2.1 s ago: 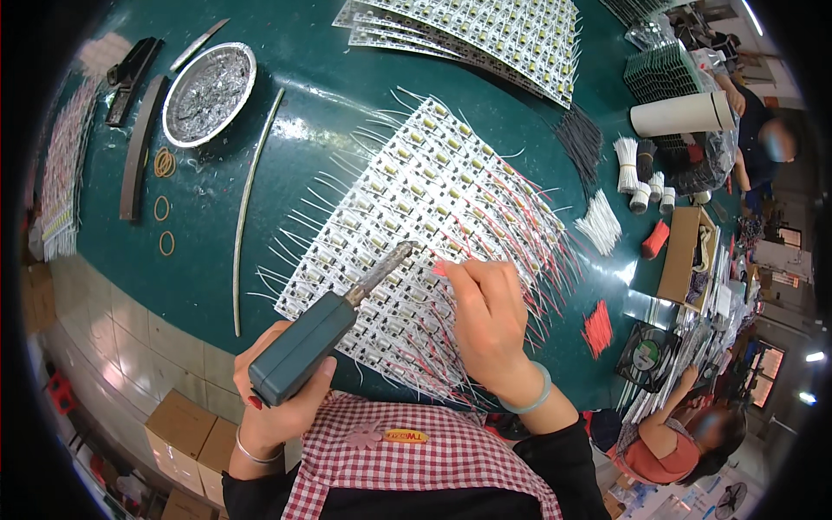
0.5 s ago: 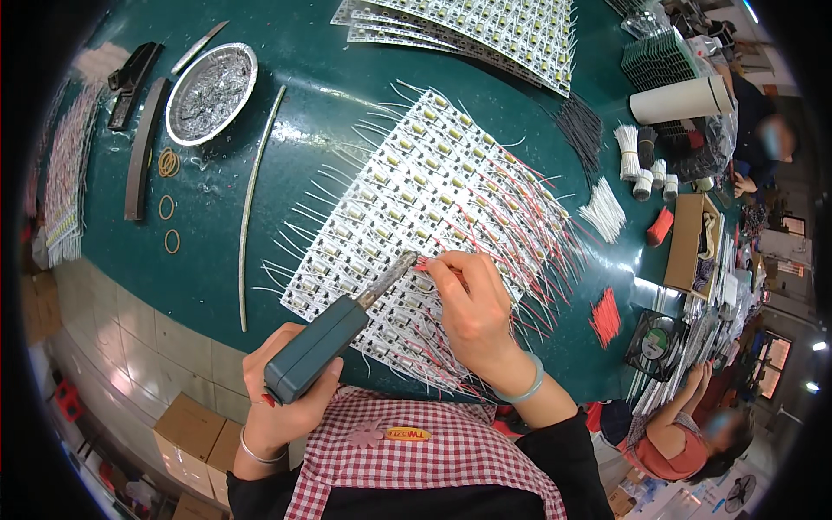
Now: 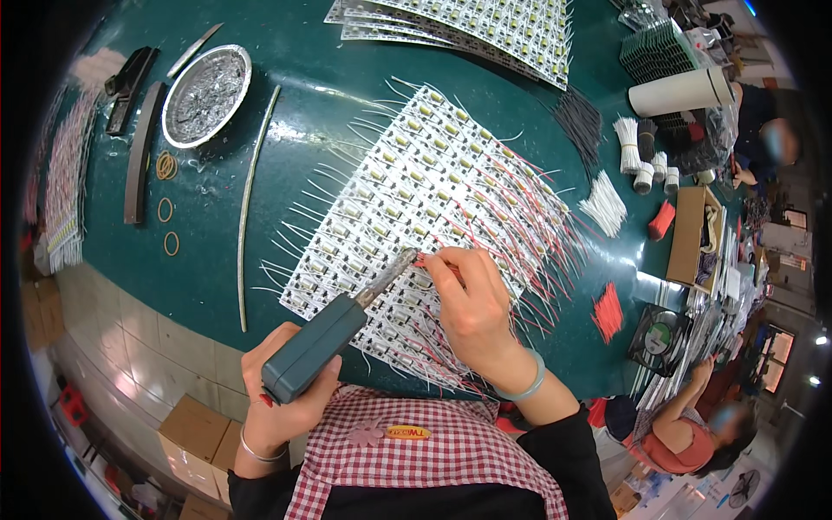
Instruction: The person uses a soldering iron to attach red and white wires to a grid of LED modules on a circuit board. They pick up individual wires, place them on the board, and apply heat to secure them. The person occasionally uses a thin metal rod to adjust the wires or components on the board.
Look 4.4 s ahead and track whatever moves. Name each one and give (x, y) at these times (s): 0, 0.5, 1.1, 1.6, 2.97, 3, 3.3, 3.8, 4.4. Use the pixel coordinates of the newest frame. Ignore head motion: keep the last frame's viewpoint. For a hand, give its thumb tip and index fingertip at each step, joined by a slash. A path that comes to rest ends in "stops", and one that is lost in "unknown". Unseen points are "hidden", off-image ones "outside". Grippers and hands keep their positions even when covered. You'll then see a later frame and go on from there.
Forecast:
dark green soldering iron: (334, 328) (323, 329) (317, 338) (323, 342) (323, 340) (323, 340) (324, 339) (304, 337) (289, 338)
small bunch of red wires: (441, 263) (440, 263) (431, 273) (427, 280) (429, 283) (429, 283) (429, 283) (430, 283) (492, 308)
left hand: (332, 359)/(321, 347) (326, 363)/(315, 340) (322, 371)/(311, 351) (325, 374)/(315, 359) (323, 372)/(314, 357) (324, 371)/(314, 357) (325, 370)/(316, 357) (313, 375)/(300, 352) (304, 374)/(288, 353)
right hand: (437, 285)/(433, 258) (437, 282)/(434, 258) (436, 298)/(430, 273) (429, 301)/(424, 278) (425, 299)/(417, 274) (425, 299)/(417, 274) (425, 300)/(418, 273) (428, 301)/(420, 274) (497, 330)/(487, 309)

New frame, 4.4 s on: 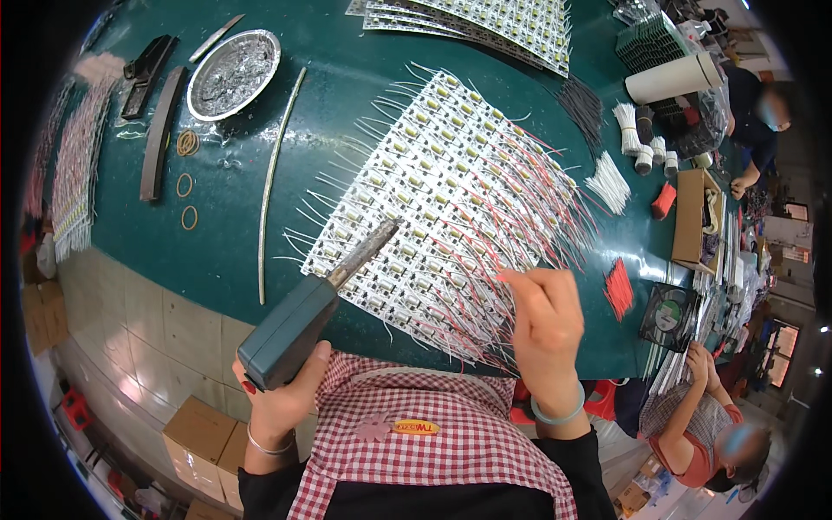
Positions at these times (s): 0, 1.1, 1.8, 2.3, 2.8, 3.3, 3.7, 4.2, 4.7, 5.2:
dark green soldering iron: (309, 309) (337, 325) (334, 326) (328, 325) (321, 333) (330, 338) (327, 340) (320, 340) (306, 348) (319, 355)
small bunch of red wires: (512, 274) (439, 266) (437, 266) (447, 272) (427, 280) (424, 280) (424, 281) (427, 282) (421, 309) (415, 294)
left hand: (323, 346)/(307, 325) (339, 356)/(331, 341) (338, 356)/(331, 342) (332, 359)/(324, 341) (328, 367)/(317, 344) (331, 369)/(322, 354) (327, 370)/(320, 355) (326, 374)/(315, 352) (318, 382)/(304, 356) (321, 386)/(314, 370)
right hand: (517, 298)/(508, 273) (447, 285)/(439, 262) (444, 287)/(438, 262) (458, 292)/(451, 269) (433, 297)/(425, 277) (430, 294)/(425, 277) (430, 296)/(424, 277) (440, 306)/(431, 284) (439, 327)/(426, 307) (423, 311)/(415, 292)

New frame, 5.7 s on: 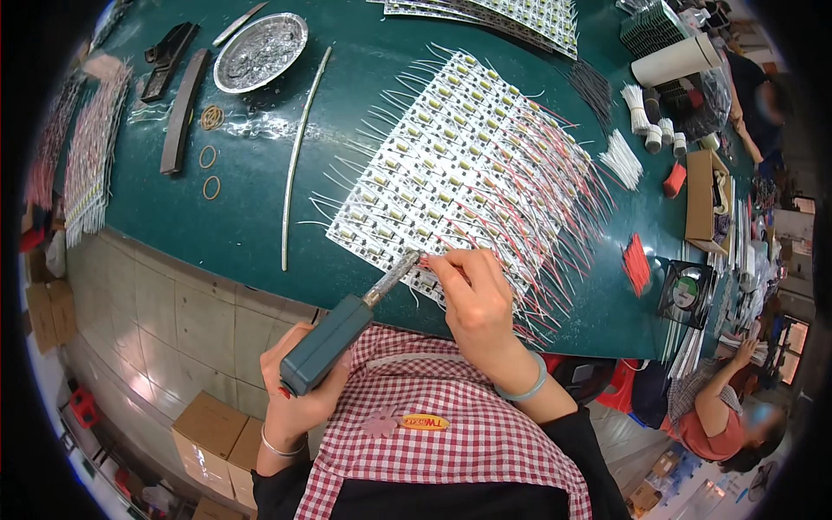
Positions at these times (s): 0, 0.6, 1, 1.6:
dark green soldering iron: (345, 325) (335, 328) (346, 325) (76, 292)
left hand: (342, 355)/(334, 342) (339, 360)/(331, 345) (345, 356)/(336, 340) (146, 272)/(106, 243)

